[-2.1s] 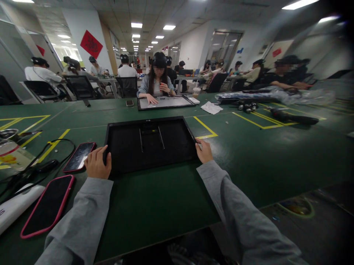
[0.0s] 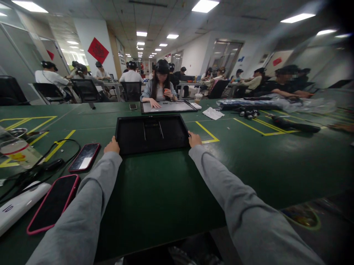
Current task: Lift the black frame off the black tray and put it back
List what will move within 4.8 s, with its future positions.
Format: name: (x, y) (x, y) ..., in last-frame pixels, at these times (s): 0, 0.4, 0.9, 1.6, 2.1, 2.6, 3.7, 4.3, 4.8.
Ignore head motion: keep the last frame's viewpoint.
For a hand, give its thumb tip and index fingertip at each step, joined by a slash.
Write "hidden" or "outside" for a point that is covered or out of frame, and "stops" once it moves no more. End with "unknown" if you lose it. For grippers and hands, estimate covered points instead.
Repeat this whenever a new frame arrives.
black rectangular frame: (152, 133) (153, 139) (152, 137) (153, 139) (153, 139) (153, 140) (154, 141) (155, 142) (170, 138)
black tray: (152, 134) (153, 140) (154, 142) (154, 142) (154, 142) (154, 142) (154, 142) (155, 143) (170, 139)
left hand: (117, 143)/(114, 137) (115, 150)/(111, 145) (112, 150)/(109, 145) (114, 148)/(112, 145) (115, 148)/(114, 145) (115, 150)/(113, 147) (139, 164)/(137, 160) (115, 155)/(109, 152) (139, 151)/(135, 151)
right hand: (190, 138)/(188, 132) (194, 144)/(193, 136) (197, 144)/(196, 136) (198, 143)/(197, 136) (197, 143)/(195, 137) (196, 144)/(194, 138) (177, 153)/(177, 154) (179, 153)/(177, 154) (178, 153)/(175, 151)

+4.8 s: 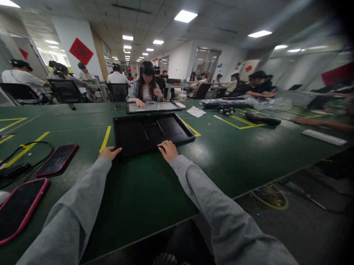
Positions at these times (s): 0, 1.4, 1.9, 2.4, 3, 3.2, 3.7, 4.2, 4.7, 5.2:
black rectangular frame: (152, 134) (137, 143) (138, 143) (140, 142) (134, 119) (135, 116) (139, 138) (140, 141) stops
black tray: (152, 135) (137, 144) stops
left hand: (120, 149)/(116, 150) (91, 159)/(86, 158) (92, 160)/(87, 157) unknown
right hand: (159, 148)/(157, 146) (163, 147)/(160, 145) (163, 147)/(160, 145) (183, 144)/(185, 137) (189, 134)/(191, 124) (190, 134)/(193, 123) (186, 141)/(185, 133) (186, 143)/(184, 135) stops

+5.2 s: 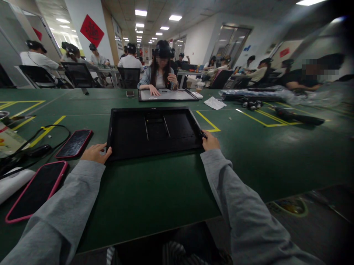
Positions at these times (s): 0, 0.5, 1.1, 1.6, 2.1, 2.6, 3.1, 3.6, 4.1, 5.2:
black rectangular frame: (154, 132) (155, 133) (154, 133) (154, 133) (154, 133) (154, 133) (154, 133) (154, 133) (154, 133) (155, 101)
left hand: (110, 148)/(107, 144) (112, 149)/(106, 145) (110, 148)/(105, 144) (110, 148)/(106, 144) (110, 149)/(106, 144) (110, 148)/(106, 144) (110, 148)/(105, 144) (110, 148)/(105, 144) (110, 148)/(105, 144) (102, 145)/(91, 130)
right hand: (204, 139)/(203, 130) (203, 139)/(203, 131) (202, 138)/(202, 131) (203, 139)/(202, 132) (202, 139)/(202, 131) (203, 139)/(202, 131) (203, 139)/(202, 131) (203, 139)/(202, 131) (203, 139)/(202, 131) (220, 128)/(227, 116)

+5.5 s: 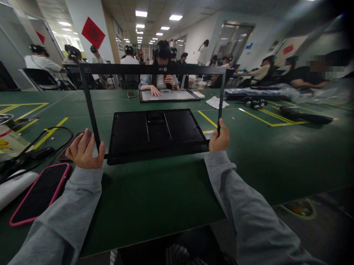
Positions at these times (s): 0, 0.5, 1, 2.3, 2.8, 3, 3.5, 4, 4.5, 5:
black rectangular frame: (157, 110) (157, 112) (157, 114) (157, 133) (157, 134) (157, 132) (156, 134) (156, 133) (157, 134) (157, 146)
black tray: (157, 135) (157, 135) (157, 135) (157, 135) (157, 135) (157, 135) (157, 135) (157, 135) (158, 136) (157, 147)
left hand: (104, 145)/(97, 133) (104, 146)/(98, 133) (105, 145)/(99, 133) (112, 147)/(111, 144) (112, 148)/(110, 143) (112, 147)/(110, 142) (113, 149)/(108, 142) (115, 148)/(110, 139) (137, 165)/(136, 159) (128, 183)/(128, 178)
right hand: (217, 130)/(220, 118) (217, 130)/(220, 119) (215, 132)/(219, 120) (207, 139)/(205, 130) (207, 139)/(205, 130) (208, 138)/(206, 129) (206, 139)/(204, 130) (202, 136)/(203, 129) (174, 159)/(174, 153) (183, 173)/(174, 168)

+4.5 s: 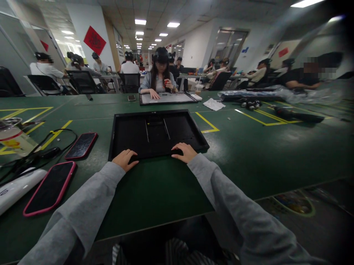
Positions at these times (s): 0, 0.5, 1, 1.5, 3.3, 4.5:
black rectangular frame: (157, 134) (156, 144) (152, 122) (153, 128) (177, 130) (162, 118)
black tray: (157, 135) (156, 145) (152, 122) (153, 129) (177, 132) (158, 133)
left hand: (138, 163)/(137, 157) (130, 179)/(130, 174) (134, 141)/(136, 136) (134, 140)/(133, 145) (138, 144)/(135, 140) (108, 144)/(104, 138)
right hand: (173, 156)/(172, 151) (181, 169)/(172, 164) (170, 137)/(165, 133) (172, 141)/(167, 140) (192, 147)/(188, 143) (221, 136)/(223, 125)

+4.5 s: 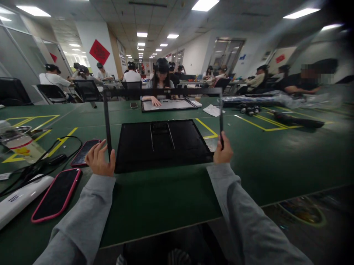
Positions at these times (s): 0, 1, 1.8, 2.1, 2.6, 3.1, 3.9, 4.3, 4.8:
black rectangular frame: (164, 127) (163, 142) (162, 142) (164, 142) (160, 140) (158, 139) (157, 113) (155, 138) (157, 140)
left hand: (113, 151)/(109, 146) (119, 155)/(118, 154) (99, 153)/(87, 153) (119, 153)/(108, 146) (119, 157)/(113, 149) (117, 154)/(113, 151) (106, 150)/(99, 142) (113, 152)/(113, 149) (116, 155)/(114, 153)
right hand: (220, 143)/(223, 133) (209, 150)/(209, 142) (207, 149)/(207, 141) (207, 148)/(207, 141) (203, 145)/(202, 138) (199, 143)/(199, 137) (217, 138)/(226, 126) (202, 144)/(201, 135) (200, 145)/(198, 137)

